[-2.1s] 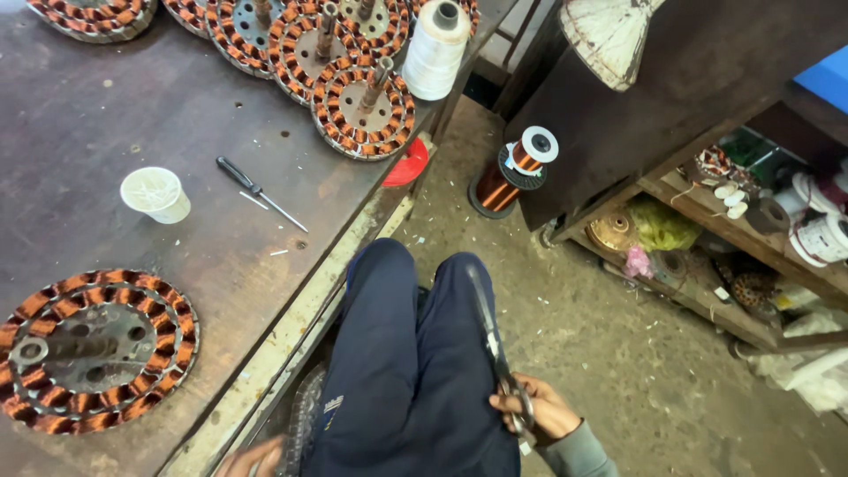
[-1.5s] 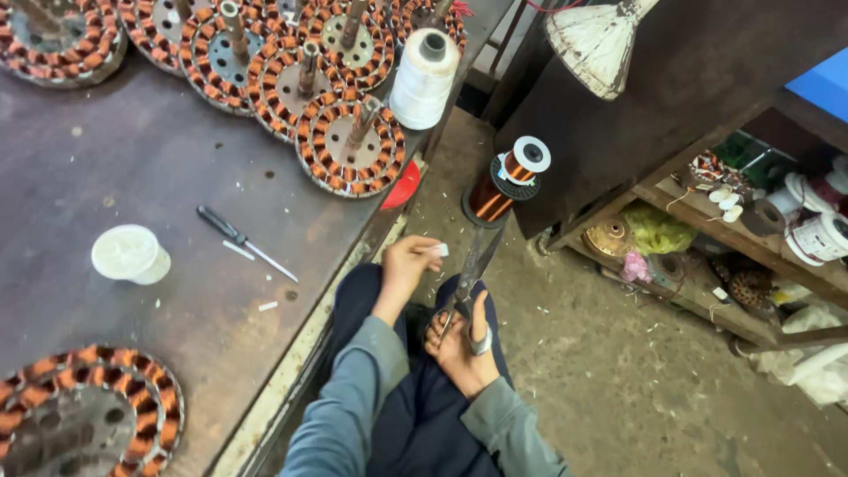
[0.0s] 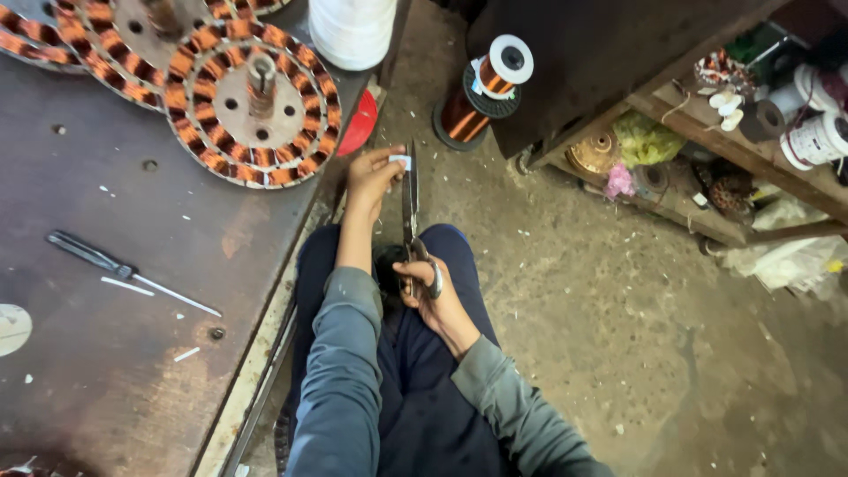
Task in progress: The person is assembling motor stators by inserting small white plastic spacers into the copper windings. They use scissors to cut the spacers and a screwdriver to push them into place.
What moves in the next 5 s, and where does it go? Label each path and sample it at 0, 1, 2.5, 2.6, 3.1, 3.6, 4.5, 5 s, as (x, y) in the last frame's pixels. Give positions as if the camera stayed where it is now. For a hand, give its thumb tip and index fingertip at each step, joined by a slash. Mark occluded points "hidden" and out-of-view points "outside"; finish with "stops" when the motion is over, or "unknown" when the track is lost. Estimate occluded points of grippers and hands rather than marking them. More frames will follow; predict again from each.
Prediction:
large metal scissors: (413, 236) (419, 220) (418, 221) (417, 223) (413, 220) (410, 212) stops
right hand: (404, 266)/(411, 267) (411, 252)/(418, 258) (407, 257)/(411, 262) (406, 261)/(411, 264) (398, 254)/(403, 258) (397, 247)/(397, 245) (400, 251)/(401, 247) (403, 257)/(405, 253)

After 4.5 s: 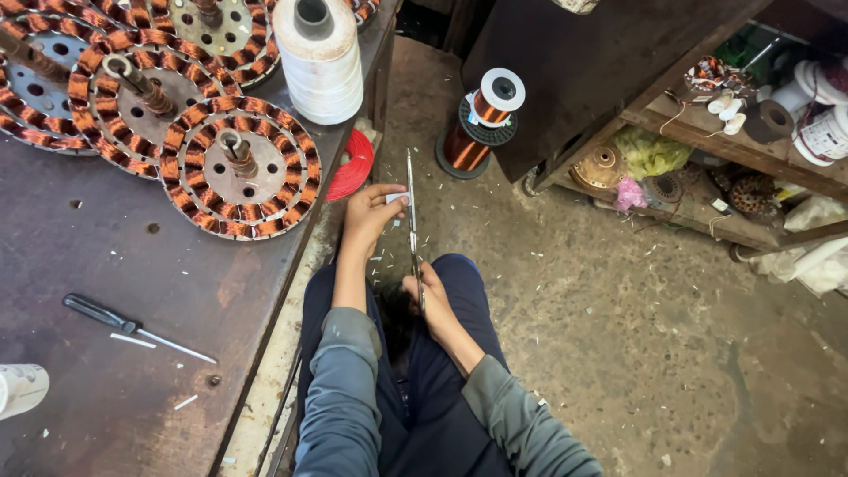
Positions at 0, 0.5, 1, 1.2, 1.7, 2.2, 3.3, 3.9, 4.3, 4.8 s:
large metal scissors: (413, 241) (414, 242) (428, 233) (434, 234) (419, 234) (420, 229) (415, 243) stops
small flat white plastic piece: (398, 199) (395, 197) (396, 180) (400, 178) (403, 181) (404, 179) (401, 186) (403, 193) (400, 193) (396, 190)
left hand: (405, 201)/(404, 189) (402, 200)/(401, 189) (404, 187)/(401, 171) (404, 184)/(405, 169) (409, 185)/(405, 168) (409, 183)/(406, 169) (403, 190)/(403, 177) (407, 197)/(408, 184) (405, 197)/(407, 185) (404, 194)/(401, 181)
right hand: (407, 281)/(408, 277) (409, 287)/(411, 282) (417, 267)/(415, 274) (424, 266)/(422, 274) (414, 272)/(416, 274) (417, 280)/(420, 278) (403, 278)/(408, 278) (409, 279)/(409, 277) (409, 288)/(410, 283) (406, 282)/(407, 283)

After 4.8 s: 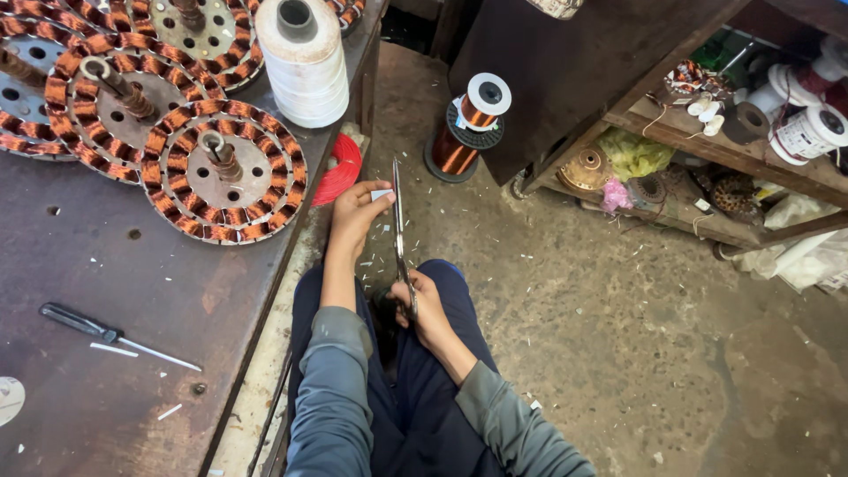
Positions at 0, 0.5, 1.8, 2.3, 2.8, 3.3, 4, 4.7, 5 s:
large metal scissors: (400, 244) (400, 244) (399, 243) (412, 299) (332, 364) (259, 393) (261, 404) (255, 410) (271, 422)
small flat white plastic piece: (383, 195) (377, 193) (389, 195) (401, 261) (261, 427) outside outside (114, 464) (69, 474)
left hand: (391, 198)/(388, 185) (385, 194)/(385, 184) (386, 200)/(384, 186) (399, 267)/(392, 247) (261, 442)/(235, 422) outside outside/(105, 473) (124, 472)/(95, 451) outside/(35, 467)
right hand: (395, 287)/(395, 289) (394, 286)/(395, 286) (387, 282)/(393, 286) (400, 366)/(404, 353) (347, 437)/(347, 420) outside/(288, 460) outside/(283, 476) outside outside

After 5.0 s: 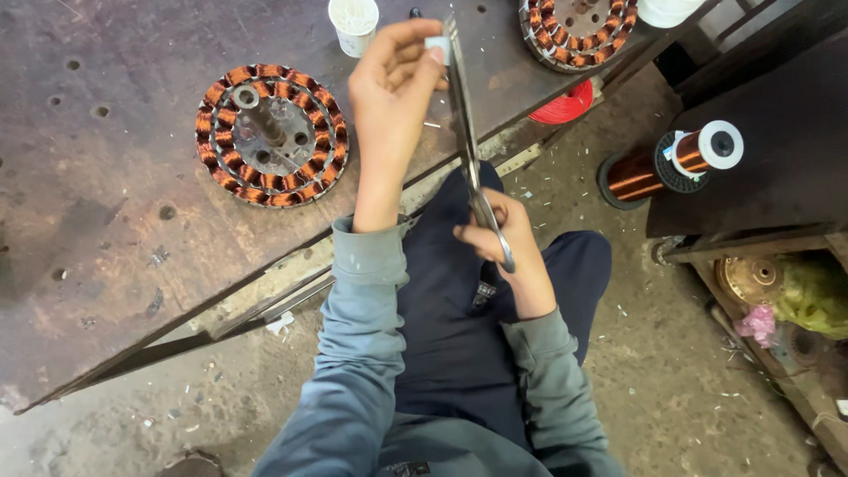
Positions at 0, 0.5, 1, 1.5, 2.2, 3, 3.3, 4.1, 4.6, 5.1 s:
large metal scissors: (472, 166) (484, 305) (447, 308) stops
small flat white plastic piece: (437, 49) (375, 47) (448, 246) hidden hidden hidden hidden hidden (460, 231) hidden
left hand: (436, 56)/(432, 26) (374, 52)/(376, 29) (436, 258)/(441, 242) (433, 256)/(433, 243) (436, 268)/(433, 251) (438, 247)/(438, 238) (436, 250)/(440, 234) (434, 261)/(444, 239) (204, 145)/(198, 141) (210, 158)/(203, 154)
right hand: (457, 232)/(479, 226) (518, 313)/(533, 295) (464, 265)/(467, 230) (431, 268)/(438, 256) (444, 234)/(454, 230) (444, 245)/(446, 241) (463, 236)/(446, 234) (465, 243)/(452, 240) (470, 234)/(467, 228) (687, 347)/(684, 350)

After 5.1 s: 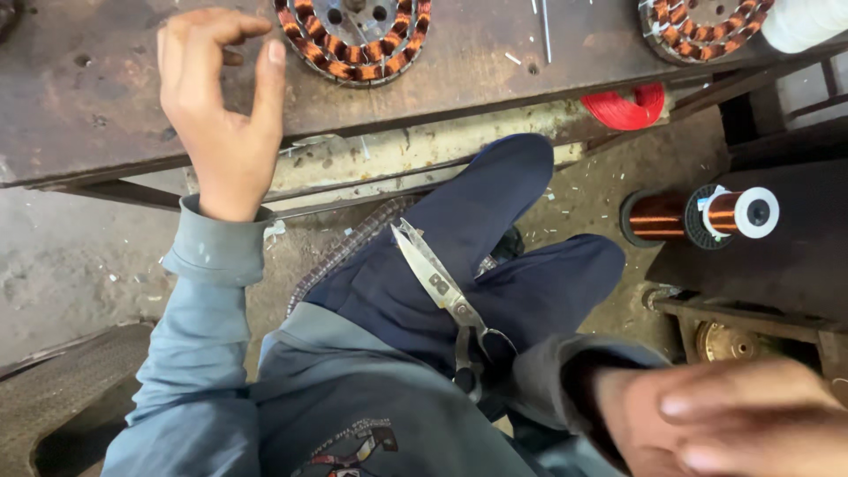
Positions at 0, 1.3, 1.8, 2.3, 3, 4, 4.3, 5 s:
thin white plastic spacer strip: (534, 5) hidden hidden (524, 80) (536, 60) (567, 71) (550, 73) (470, 77)
left hand: (262, 57)/(256, 49) (551, 32)/outside (556, 46)/(547, 6) (541, 74)/(552, 55) (555, 46)/(570, 14) (329, 30)/(336, 12) (389, 28)/(394, 6) (457, 57)/(462, 38)

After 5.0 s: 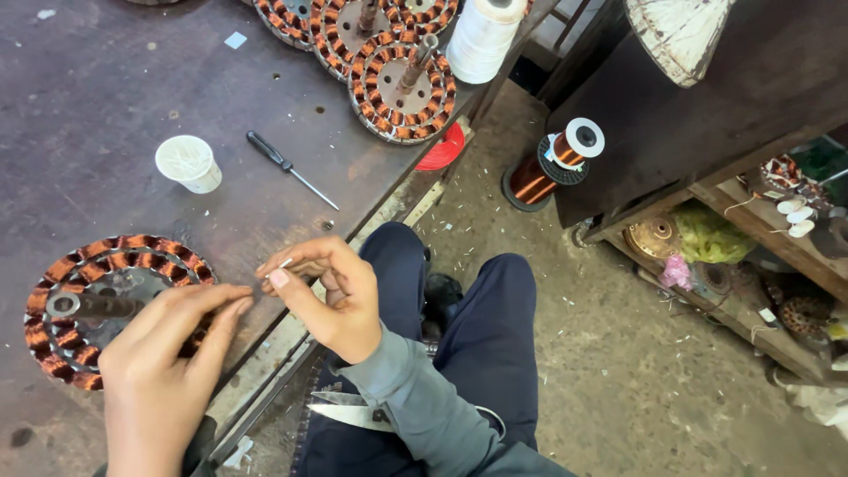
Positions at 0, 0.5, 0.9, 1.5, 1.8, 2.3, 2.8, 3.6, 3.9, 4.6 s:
thin white plastic spacer strip: (278, 269) (282, 270) (274, 285) (284, 267) (299, 278) (276, 294) (278, 290) (273, 295) (270, 293) (264, 286)
left hand: (237, 307)/(230, 293) (260, 308)/(251, 290) (259, 304)/(247, 287) (269, 304)/(258, 286) (267, 303)/(255, 287) (260, 303)/(251, 293) (258, 299)/(243, 293) (251, 302)/(239, 294) (254, 305)/(241, 305) (254, 293)/(243, 287)
right hand: (282, 278)/(286, 262) (286, 279)/(292, 264) (279, 293)/(286, 283) (282, 289)/(284, 260) (296, 291)/(289, 279) (278, 307)/(270, 289) (274, 303)/(272, 287) (270, 309)/(266, 291) (271, 309)/(266, 292) (279, 289)/(278, 273)

